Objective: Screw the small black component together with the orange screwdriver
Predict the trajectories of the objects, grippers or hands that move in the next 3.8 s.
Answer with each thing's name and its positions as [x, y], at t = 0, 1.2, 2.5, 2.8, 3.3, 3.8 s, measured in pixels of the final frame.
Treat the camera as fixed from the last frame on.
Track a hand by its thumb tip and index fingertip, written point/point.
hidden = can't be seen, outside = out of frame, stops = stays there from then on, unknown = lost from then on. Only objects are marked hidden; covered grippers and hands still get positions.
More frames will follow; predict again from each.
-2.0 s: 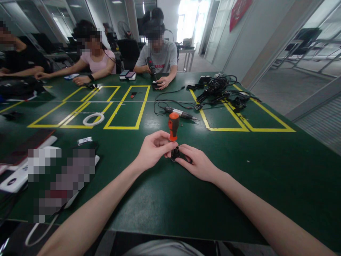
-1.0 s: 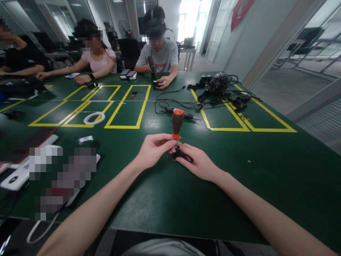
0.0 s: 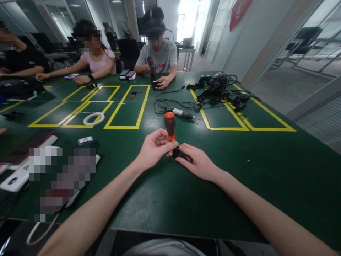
orange and black screwdriver: [171, 134] [166, 145] [175, 153] [175, 153] [175, 153] [172, 147]
small black component: [176, 153] [177, 156] [180, 159] [180, 160] [181, 161] [180, 158]
left hand: [181, 145]/[171, 141] [165, 151]/[161, 154] [176, 162]/[181, 154] [176, 161]/[181, 155] [171, 158]/[181, 145] [170, 149]/[171, 149]
right hand: [176, 158]/[174, 157] [174, 162]/[179, 162] [180, 163]/[184, 166] [180, 163]/[186, 167] [181, 166]/[186, 167] [176, 166]/[181, 161]

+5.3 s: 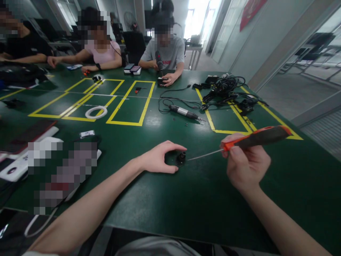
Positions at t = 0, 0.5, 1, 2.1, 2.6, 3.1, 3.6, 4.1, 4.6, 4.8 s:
orange and black screwdriver: [238, 144] [207, 143] [207, 144] [201, 148] stops
left hand: [177, 169]/[187, 152] [182, 167]/[184, 158] [182, 169]/[184, 158] [171, 160]/[183, 154] [179, 164]/[181, 154] [179, 166]/[180, 154] [180, 164]/[180, 154] [180, 166]/[183, 152] [171, 157]/[171, 155] [171, 162]/[171, 162]
right hand: [230, 144]/[223, 143] [200, 145]/[197, 146] [199, 147]/[196, 148] [187, 153]/[193, 157] [192, 153]/[191, 151] [193, 149]/[190, 155] [192, 150]/[191, 154] [191, 149]/[193, 152] [193, 152]/[193, 151] [191, 152]/[192, 155]

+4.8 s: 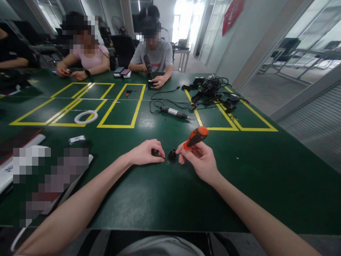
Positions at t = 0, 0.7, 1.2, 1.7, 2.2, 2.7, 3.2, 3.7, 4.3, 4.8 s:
orange and black screwdriver: [190, 144] [192, 136] [193, 143] [189, 139] [189, 141] [189, 145] [191, 143] [193, 141] [197, 140] [186, 141]
left hand: [164, 161]/[164, 161] [166, 161]/[166, 161] [167, 164]/[167, 165] [166, 160]/[165, 159] [171, 161]/[169, 155] [170, 159]/[174, 153] [172, 163]/[173, 154] stops
right hand: [181, 149]/[182, 152] [184, 145]/[183, 144] [179, 149]/[184, 151] [182, 147]/[179, 145] [182, 148]/[180, 152] [181, 149]/[181, 154] [179, 151]/[183, 153] [179, 149]/[183, 151] [180, 148]/[184, 150] [180, 152]/[179, 148]

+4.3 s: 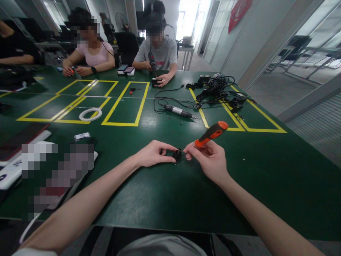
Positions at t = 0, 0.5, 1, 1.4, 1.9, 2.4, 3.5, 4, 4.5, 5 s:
orange and black screwdriver: [204, 140] [193, 140] [196, 137] [191, 143] [195, 142] [194, 145] [197, 140] [200, 140] [201, 141] [199, 135]
right hand: [186, 147]/[190, 149] [186, 151]/[185, 148] [186, 146]/[185, 147] [183, 150]/[185, 153] [183, 149]/[187, 152] [181, 153]/[185, 151] [186, 147]/[188, 149] [186, 147]/[189, 150] [186, 147]/[188, 149] [189, 147]/[189, 146]

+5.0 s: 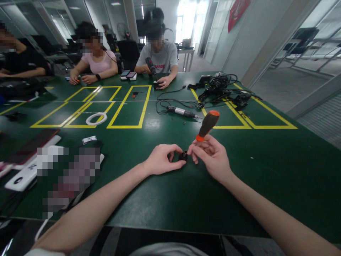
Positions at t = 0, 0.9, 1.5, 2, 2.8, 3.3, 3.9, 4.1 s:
orange and black screwdriver: [202, 134] [203, 140] [203, 137] [202, 139] [202, 136] [199, 140] [202, 137] [204, 139]
left hand: [185, 163]/[182, 157] [184, 160]/[183, 152] [172, 149]/[175, 147] [177, 162]/[175, 163] [183, 162]/[183, 152] stops
right hand: [193, 146]/[193, 145] [191, 146]/[192, 151] [195, 144]/[195, 147] [192, 145]/[194, 149] [195, 144]/[191, 144] [193, 146]/[189, 151] [193, 146]/[191, 146] [190, 146]/[193, 149]

